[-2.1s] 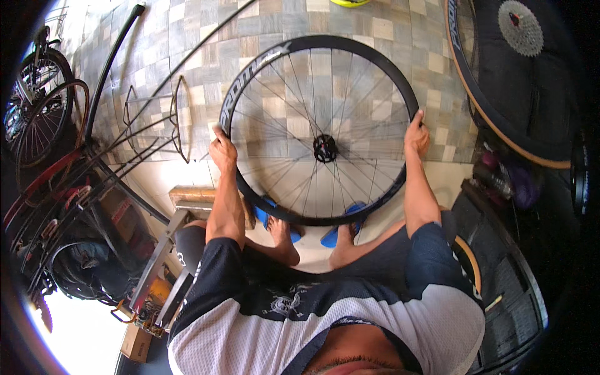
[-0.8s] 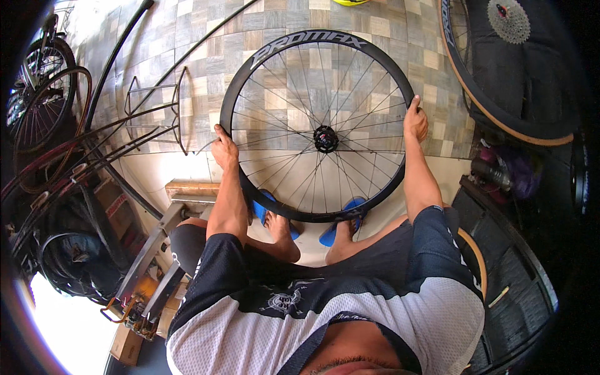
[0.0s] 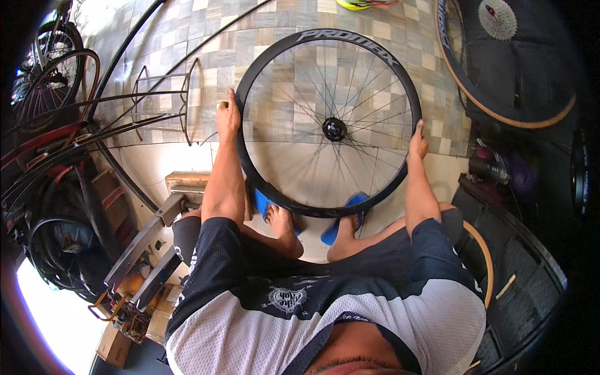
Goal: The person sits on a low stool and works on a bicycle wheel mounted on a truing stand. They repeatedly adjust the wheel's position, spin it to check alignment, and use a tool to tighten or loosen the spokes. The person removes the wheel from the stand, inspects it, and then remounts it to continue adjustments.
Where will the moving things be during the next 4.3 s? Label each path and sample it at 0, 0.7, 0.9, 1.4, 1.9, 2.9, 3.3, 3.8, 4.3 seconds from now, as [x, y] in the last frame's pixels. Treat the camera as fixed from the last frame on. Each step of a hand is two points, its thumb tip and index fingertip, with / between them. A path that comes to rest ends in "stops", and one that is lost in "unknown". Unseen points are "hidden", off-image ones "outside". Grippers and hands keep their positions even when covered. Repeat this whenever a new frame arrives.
black Promax bicycle wheel: [333, 128] [332, 130] [331, 133] [332, 132] [336, 125] [334, 131] [349, 85] [347, 89] [332, 124]
left hand: [232, 91]/[231, 108] [230, 109]/[235, 129] [230, 112]/[235, 132] [230, 110]/[236, 130] [234, 101]/[234, 118] [234, 106]/[237, 123] [193, 46]/[205, 61] [197, 39]/[223, 44] [226, 83]/[234, 106]
right hand: [420, 121]/[416, 138] [421, 105]/[416, 121] [421, 107]/[417, 123] [416, 106]/[418, 124] [421, 123]/[424, 137] [421, 114]/[416, 131] [478, 109]/[461, 109] [459, 99]/[448, 98] [426, 107]/[415, 120]

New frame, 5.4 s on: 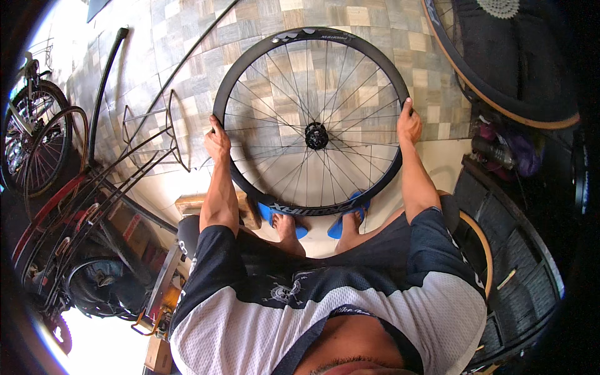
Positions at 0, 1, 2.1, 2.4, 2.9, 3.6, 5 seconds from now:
left hand: [214, 116]/[222, 136] [213, 125]/[220, 136] [213, 129]/[225, 143] [212, 114]/[215, 127] [216, 117]/[222, 129] [214, 123]/[225, 140] [221, 118]/[225, 131]
right hand: [410, 98]/[408, 111] [409, 114]/[413, 122] [411, 104]/[410, 118] [417, 129]/[405, 142] [414, 101]/[412, 112] [414, 105]/[411, 120] [416, 91]/[414, 106]

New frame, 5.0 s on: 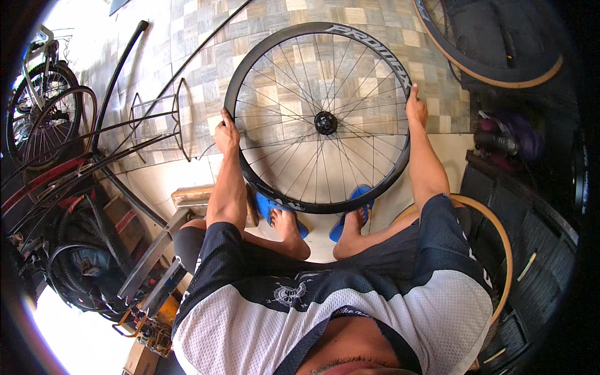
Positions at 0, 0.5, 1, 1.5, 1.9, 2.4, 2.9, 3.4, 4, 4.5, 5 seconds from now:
left hand: [225, 109]/[228, 126] [224, 112]/[230, 131] [223, 110]/[228, 129] [228, 111]/[226, 126] [226, 112]/[226, 129] [225, 117]/[230, 136] [222, 118]/[231, 139] [221, 114]/[225, 132] [221, 118]/[231, 137] [219, 121]/[231, 142] [218, 113]/[229, 132]
right hand: [413, 84]/[413, 103] [415, 92]/[411, 111] [408, 88]/[412, 105] [423, 130]/[416, 146] [413, 87]/[417, 99] [413, 90]/[415, 109] [406, 86]/[415, 103] [411, 126]/[417, 142] [411, 87]/[413, 105] [409, 89]/[411, 109] [411, 86]/[415, 101]

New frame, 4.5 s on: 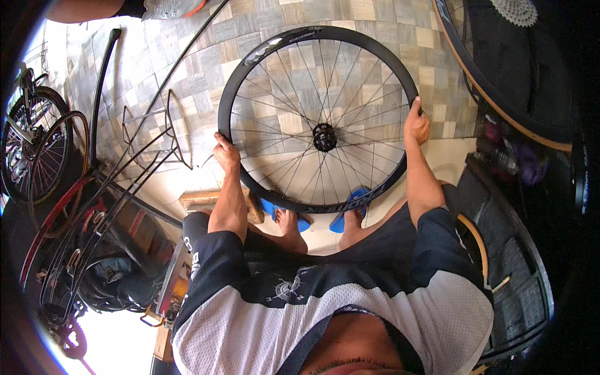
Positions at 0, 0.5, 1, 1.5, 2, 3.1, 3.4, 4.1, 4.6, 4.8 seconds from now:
black Promax bicycle wheel: [323, 135] [326, 129] [325, 179] [325, 313] outside outside outside outside outside outside
metal truing stand with wooden base: [182, 242] [182, 242] [182, 242] [182, 242] [182, 242] [234, 234] [259, 234] [273, 208] [272, 216] [272, 216]
left hand: [216, 132]/[230, 147] [213, 124]/[227, 136] [151, 170]/[184, 155] [212, 189]/[203, 180] [195, 350]/[181, 336] [196, 272]/[205, 269] [261, 286]/[245, 261] [308, 262]/[290, 247] [293, 372]/[273, 356] [296, 358]/[270, 334]
right hand: [416, 97]/[416, 113] [418, 95]/[420, 105] [508, 214]/[503, 192] [404, 348]/[414, 320] outside outside/[447, 368] outside outside outside outside

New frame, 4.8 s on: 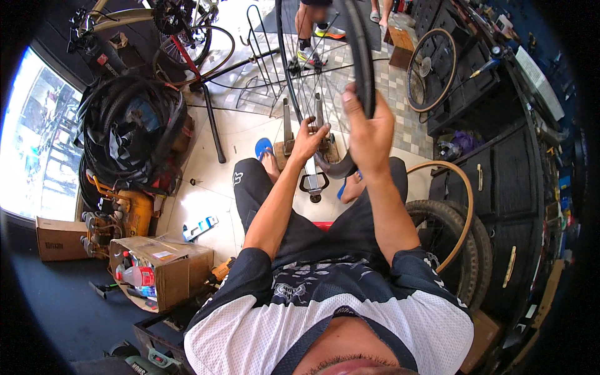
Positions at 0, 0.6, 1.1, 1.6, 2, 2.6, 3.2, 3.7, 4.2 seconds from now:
black Promax bicycle wheel: [313, 67] [306, 101] [308, 103] [302, 107] stops
left hand: [328, 126]/[313, 119] [324, 153]/[312, 141] [319, 154]/[311, 148] [278, 127]/[274, 126] [266, 150]/[259, 149] [255, 156]/[252, 161] [252, 159]/[249, 166] [259, 157]/[254, 164] [265, 152]/[259, 157]
right hand: [346, 94]/[345, 92] [314, 111]/[317, 108] [311, 89]/[325, 86] [359, 98]/[364, 101] [343, 124]/[346, 126] [330, 151]/[327, 144] [330, 141]/[329, 150] [339, 129]/[344, 146] [379, 110]/[386, 118]

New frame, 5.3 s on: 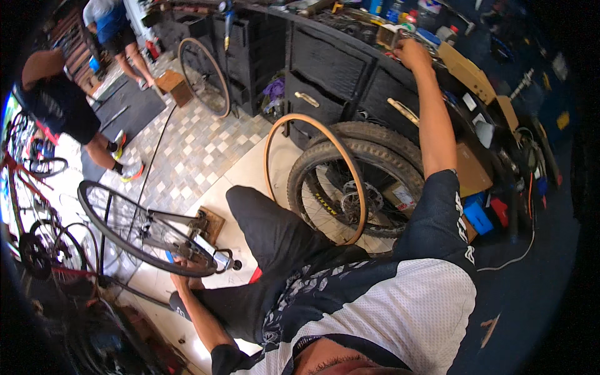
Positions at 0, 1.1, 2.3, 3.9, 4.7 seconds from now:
small spoke wrench: hidden [214, 226] [231, 227] [234, 228] [226, 232]
left hand: [184, 257]/[183, 261] [179, 250]/[187, 247] [144, 246]/[142, 245] [187, 262]/[178, 263] [184, 260]/[182, 261]
right hand: [396, 52]/[400, 48] [216, 228]/[215, 231] [230, 228]/[230, 228] [235, 230]/[234, 229] [231, 234]/[228, 235]

